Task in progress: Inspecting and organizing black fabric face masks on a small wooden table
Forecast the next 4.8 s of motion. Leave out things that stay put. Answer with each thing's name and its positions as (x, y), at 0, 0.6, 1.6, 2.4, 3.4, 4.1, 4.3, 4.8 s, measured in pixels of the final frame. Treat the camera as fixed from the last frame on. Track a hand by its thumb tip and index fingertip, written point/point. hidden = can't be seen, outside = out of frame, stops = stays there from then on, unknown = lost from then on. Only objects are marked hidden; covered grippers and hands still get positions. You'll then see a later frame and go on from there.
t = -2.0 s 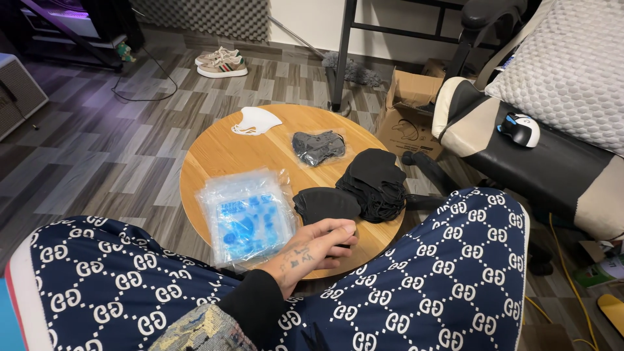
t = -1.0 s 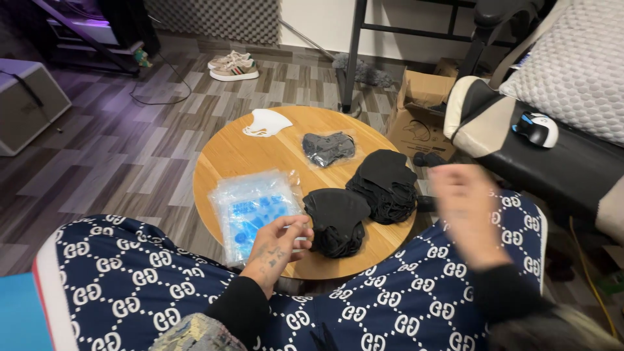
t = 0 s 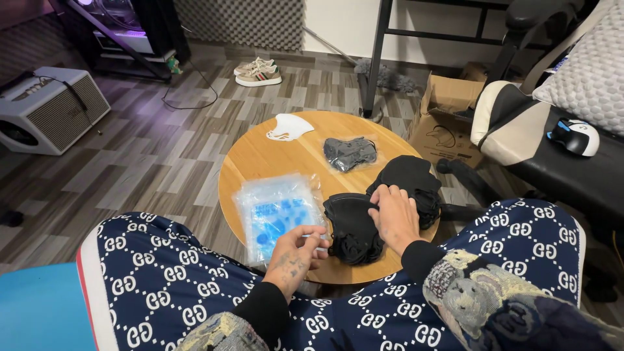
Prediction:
black fabric face mask: (351, 212) (367, 204) (323, 240) (321, 240) (319, 232) hidden hidden hidden
black fabric face mask: hidden hidden (353, 209) (355, 208) (334, 226) hidden hidden hidden
left hand: (317, 232)/(327, 231) (329, 218)/(321, 217) (310, 227)/(319, 228) (309, 224)/(318, 225) (309, 188)/(311, 210) (307, 203)/(319, 195) (307, 205)/(320, 197) (320, 207)/(332, 208)
right hand: (373, 211)/(375, 203) (385, 193)/(383, 189) (369, 225)/(377, 200) (384, 200)/(378, 195) (347, 214)/(349, 207) (347, 204)/(339, 216) (346, 205)/(339, 220) (344, 204)/(343, 218)

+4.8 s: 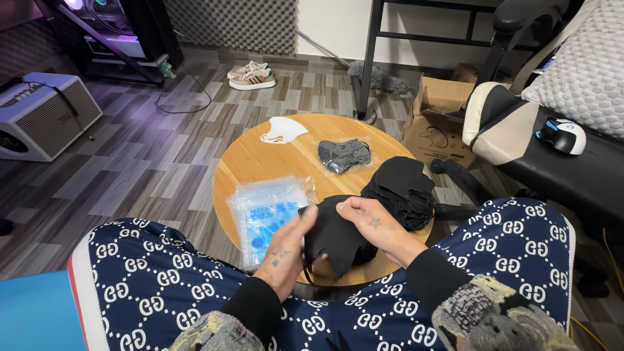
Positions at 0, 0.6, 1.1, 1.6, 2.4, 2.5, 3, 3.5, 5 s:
bunch of black fabric face masks: (330, 235) (310, 228) (312, 227) (311, 227) (300, 217) (312, 231) (320, 231) (324, 231) (314, 238)
black fabric face mask: hidden (345, 209) (345, 209) (355, 209) (324, 237) (320, 231) hidden hidden hidden
left hand: (312, 208)/(325, 208) (294, 219)/(308, 219) (297, 218)/(312, 218) (295, 221)/(309, 219) (305, 214)/(310, 217) (307, 215)/(313, 218) (314, 211)/(323, 219) (306, 211)/(325, 218) (303, 225)/(310, 231)
right hand: (337, 205)/(337, 219) (356, 209)/(356, 204) (362, 223)/(367, 200) (377, 200)/(373, 201) (337, 217)/(330, 223) (329, 210)/(325, 213) (339, 214)/(340, 209) (336, 205)/(334, 212) (366, 227)/(382, 206)

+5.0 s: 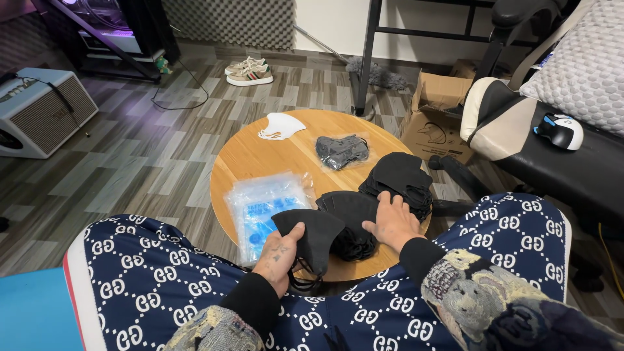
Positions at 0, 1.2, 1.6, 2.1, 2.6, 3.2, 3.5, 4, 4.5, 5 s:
bunch of black fabric face masks: (312, 234) (298, 221) (316, 230) (325, 236) (325, 235) (310, 230) (311, 232) (312, 230) (309, 227) (293, 219)
black fabric face mask: (349, 208) (320, 227) hidden hidden hidden hidden hidden hidden hidden hidden
black fabric face mask: hidden hidden hidden hidden (340, 199) (340, 199) (340, 199) (340, 199) (353, 200) (327, 233)
left hand: (301, 221)/(308, 227) (319, 209)/(310, 218) (298, 197)/(301, 211) (299, 205)/(317, 204) (289, 202)/(304, 198) (300, 220)/(311, 225) (300, 220)/(313, 223) (300, 221)/(313, 224) (299, 218)/(308, 217) (308, 217)/(318, 218)
right hand: (364, 223)/(380, 202) (339, 209)/(343, 209) (337, 211)/(342, 211) (336, 206)/(335, 223) (335, 208)/(342, 228) (352, 209)/(351, 204) (350, 223)/(356, 195) (358, 211)/(364, 196) (376, 188)/(375, 188) (339, 214)/(337, 216)

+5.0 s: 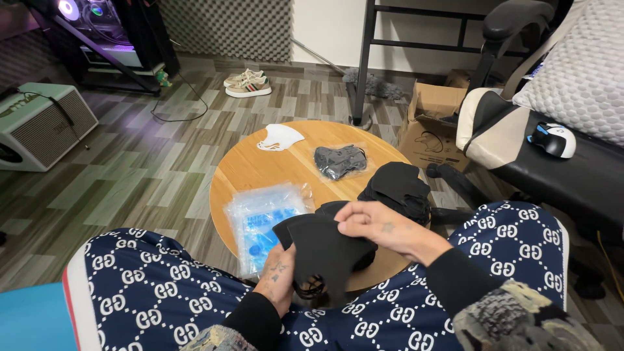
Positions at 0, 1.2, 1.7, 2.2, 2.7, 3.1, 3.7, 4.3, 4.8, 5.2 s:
bunch of black fabric face masks: (293, 232) (325, 239) (324, 242) (310, 236) (307, 237) (306, 236) (306, 235) (295, 224) (311, 240) (317, 240)
black fabric face mask: hidden hidden hidden hidden (342, 215) (342, 215) (355, 207) (323, 243) (323, 237) hidden
left hand: (308, 230)/(318, 231) (285, 214)/(298, 206) (281, 211)/(300, 207) (303, 229)/(309, 232) (297, 231)/(307, 230) (297, 231)/(306, 230) (296, 229)/(307, 230) (312, 231)/(319, 229) (311, 228)/(322, 234) (301, 220)/(318, 227)
right hand: (338, 227)/(337, 228) (337, 211)/(331, 225) (331, 213)/(330, 230) (335, 206)/(328, 215) (353, 235)/(357, 206) (360, 222)/(363, 205) (375, 196)/(371, 195) (331, 225)/(329, 226) (330, 217)/(333, 216) (327, 210)/(329, 218)

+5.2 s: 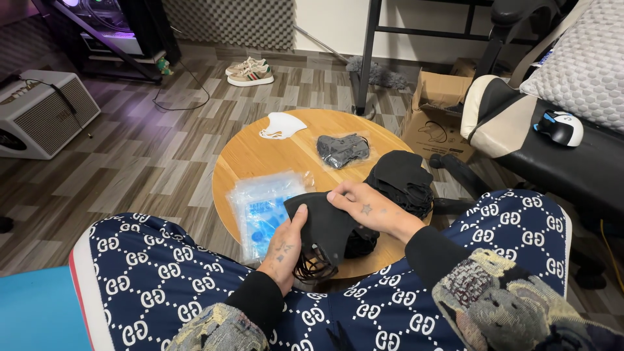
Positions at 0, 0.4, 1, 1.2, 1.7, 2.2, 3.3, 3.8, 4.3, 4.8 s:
bunch of black fabric face masks: (320, 224) (325, 226) (320, 225) (310, 224) (313, 223) (313, 222) (296, 207) (317, 223) (322, 224) (327, 224)
black fabric face mask: hidden hidden hidden (341, 201) (341, 201) (348, 200) (324, 224) hidden hidden hidden
left hand: (304, 204)/(321, 211) (284, 195)/(303, 190) (313, 214)/(322, 217) (299, 215)/(308, 215) (300, 214)/(310, 215) (300, 215)/(311, 215) (310, 212)/(314, 207) (301, 202)/(323, 207) (309, 192)/(314, 197) (290, 195)/(307, 189)
right hand: (329, 194)/(332, 203) (332, 194)/(327, 215) (334, 191)/(333, 208) (353, 204)/(353, 200) (357, 222)/(364, 191) (370, 199)/(369, 189) (338, 203)/(335, 206) (337, 200)/(339, 202) (338, 198)/(334, 205) (339, 198)/(329, 213)

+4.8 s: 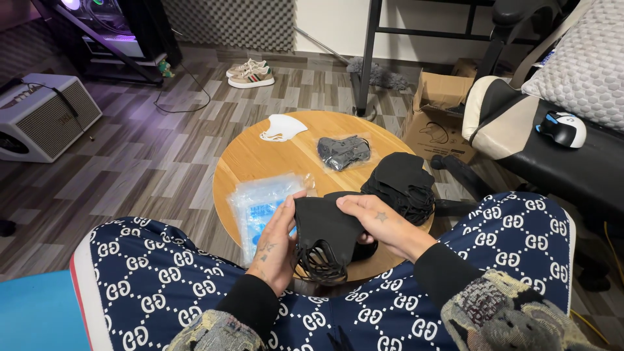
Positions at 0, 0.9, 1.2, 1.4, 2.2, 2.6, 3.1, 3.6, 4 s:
bunch of black fabric face masks: (327, 228) (314, 228) (314, 228) (314, 228) (314, 229) (309, 226) (304, 225) (319, 230) (325, 228)
black fabric face mask: hidden (345, 205) (345, 205) (345, 205) (350, 208) (371, 195) (320, 225) (324, 225) hidden
left hand: (290, 199)/(306, 193) (304, 220)/(312, 223) (303, 221)/(312, 223) (303, 221)/(312, 223) (302, 222)/(310, 223) (299, 218)/(306, 218) (314, 215)/(315, 216) (303, 191)/(308, 208) (294, 199)/(314, 202)
right hand: (338, 202)/(328, 217) (359, 219)/(365, 201) (359, 228)/(367, 198) (359, 228)/(368, 199) (375, 208)/(378, 203) (396, 187)/(393, 190) (346, 213)/(347, 209) (346, 210)/(350, 207) (339, 202)/(338, 220)

